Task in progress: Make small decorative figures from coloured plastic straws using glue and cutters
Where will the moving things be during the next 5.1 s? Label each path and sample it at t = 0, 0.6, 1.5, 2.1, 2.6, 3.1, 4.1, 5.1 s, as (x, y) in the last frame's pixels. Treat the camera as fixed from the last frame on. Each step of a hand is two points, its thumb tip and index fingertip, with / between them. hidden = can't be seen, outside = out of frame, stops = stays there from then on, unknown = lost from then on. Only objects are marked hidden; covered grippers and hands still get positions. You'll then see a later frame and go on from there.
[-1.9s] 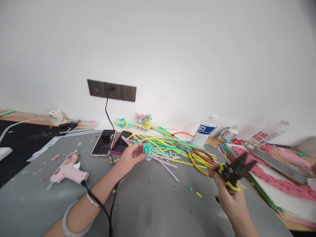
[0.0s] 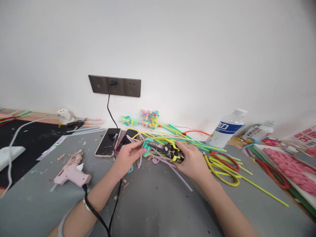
teal folded straw figure: (147, 146) (147, 146) (144, 148) (143, 146) (143, 147) (142, 147) (145, 144) (135, 141)
left hand: (147, 149)/(148, 140) (147, 149)/(148, 140) (149, 153)/(147, 145) (148, 153)/(146, 145) (146, 152)/(145, 145) (146, 152)/(144, 145) (147, 151)/(148, 145) (138, 140)/(141, 142)
right hand: (178, 158)/(173, 150) (177, 156)/(175, 147) (170, 158)/(171, 150) (171, 158)/(170, 151) (170, 159)/(171, 154) (172, 159)/(172, 155) (174, 157)/(173, 146) (173, 155)/(173, 143)

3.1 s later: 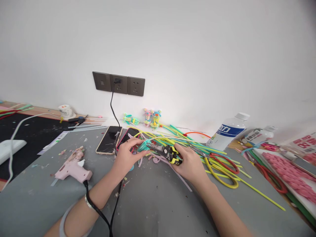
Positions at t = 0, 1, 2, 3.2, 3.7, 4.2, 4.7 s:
black and yellow cutters: (167, 152) (171, 149) (171, 149) (174, 151) (173, 151) (170, 152) (166, 154)
teal folded straw figure: (144, 146) (147, 143) (137, 140) (142, 147) (146, 149) (144, 148) (143, 149)
left hand: (148, 151)/(146, 144) (149, 150)/(150, 144) (141, 139)/(143, 141) (142, 143)/(144, 135) (153, 154)/(149, 147) (152, 153)/(144, 141) (150, 153)/(144, 147)
right hand: (173, 159)/(173, 155) (175, 157)/(174, 146) (174, 156)/(175, 143) (174, 159)/(173, 147) (173, 158)/(173, 148) (171, 158)/(171, 148) (170, 161)/(169, 151)

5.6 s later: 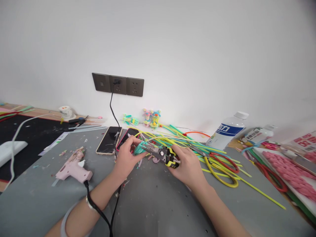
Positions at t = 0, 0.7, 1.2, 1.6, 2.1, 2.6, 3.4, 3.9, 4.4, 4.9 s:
black and yellow cutters: (164, 155) (169, 148) (169, 149) (169, 149) (166, 152) (165, 153) (166, 153) (174, 146) (171, 147) (169, 150)
teal folded straw figure: (140, 148) (143, 147) (144, 145) (146, 146) (144, 146) stops
left hand: (146, 150)/(141, 147) (147, 150)/(146, 144) (148, 145)/(151, 146) (151, 152)/(149, 142) (150, 151)/(147, 145) (149, 150)/(146, 145) (149, 151)/(146, 145) (148, 148)/(145, 143) (150, 151)/(147, 142) (150, 151)/(145, 145)
right hand: (171, 161)/(173, 159) (171, 157)/(172, 148) (171, 156)/(172, 147) (171, 157)/(172, 147) (170, 158)/(170, 149) (171, 160)/(170, 153) (173, 160)/(173, 155) (174, 155)/(175, 147) (172, 156)/(173, 147) (171, 158)/(171, 146)

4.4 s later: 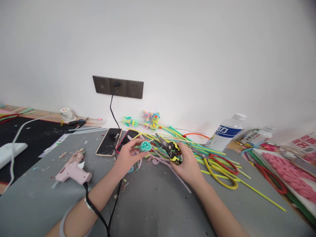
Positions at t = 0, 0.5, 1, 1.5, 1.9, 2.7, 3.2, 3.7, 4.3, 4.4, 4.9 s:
black and yellow cutters: (171, 149) (169, 151) (165, 154) (165, 154) (165, 154) (165, 155) (170, 150) (164, 155) (169, 150) (170, 150) (168, 153)
left hand: (149, 153)/(147, 144) (149, 152)/(144, 147) (146, 151)/(143, 146) (147, 151)/(143, 147) (147, 152)/(142, 148) (147, 151)/(142, 148) (147, 150)/(144, 145) (145, 151)/(143, 146) (146, 150)/(143, 145) (146, 149)/(144, 141) (146, 148)/(144, 142)
right hand: (172, 158)/(172, 148) (171, 160)/(171, 148) (171, 162)/(169, 153) (171, 161)/(169, 153) (173, 162)/(172, 158) (172, 163)/(172, 158) (172, 159)/(172, 148) (170, 163)/(170, 156) (170, 159)/(171, 151) (171, 159)/(172, 150) (173, 157)/(172, 148)

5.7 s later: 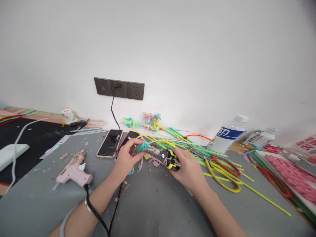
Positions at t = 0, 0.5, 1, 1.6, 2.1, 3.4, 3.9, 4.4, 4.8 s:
black and yellow cutters: (165, 157) (167, 155) (172, 150) stops
teal folded straw figure: (142, 148) (143, 148) (147, 147) (149, 157) (155, 166) (156, 173) stops
left hand: (144, 151)/(144, 145) (146, 151)/(143, 148) (149, 151)/(146, 143) (153, 161)/(152, 145) (156, 177)/(158, 153) (157, 180)/(165, 160) (157, 185)/(165, 164) (157, 182)/(165, 166) (157, 176)/(162, 165)
right hand: (173, 164)/(171, 159) (171, 162)/(172, 157) (170, 158)/(172, 153) stops

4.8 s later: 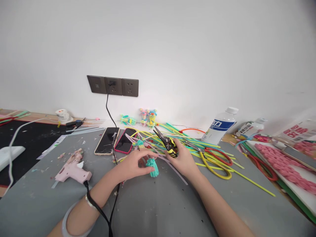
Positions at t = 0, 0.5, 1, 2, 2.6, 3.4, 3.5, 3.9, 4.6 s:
black and yellow cutters: (168, 144) (172, 142) (169, 145) (162, 150) stops
teal folded straw figure: (153, 167) (147, 147) (142, 143) (139, 142) stops
left hand: (154, 169)/(158, 159) (147, 150)/(141, 146) (141, 143)/(133, 145) (143, 144)/(129, 147) (143, 144)/(130, 148) (142, 143)/(134, 138) (142, 143)/(135, 137) (143, 143)/(136, 139) (143, 143)/(136, 140)
right hand: (166, 151)/(168, 145) (168, 149)/(171, 145) (166, 152)/(168, 144) (166, 158)/(165, 149) (169, 158)/(170, 154) (166, 159)/(165, 152) (165, 159)/(165, 152) (168, 156)/(169, 153) (167, 159)/(168, 154)

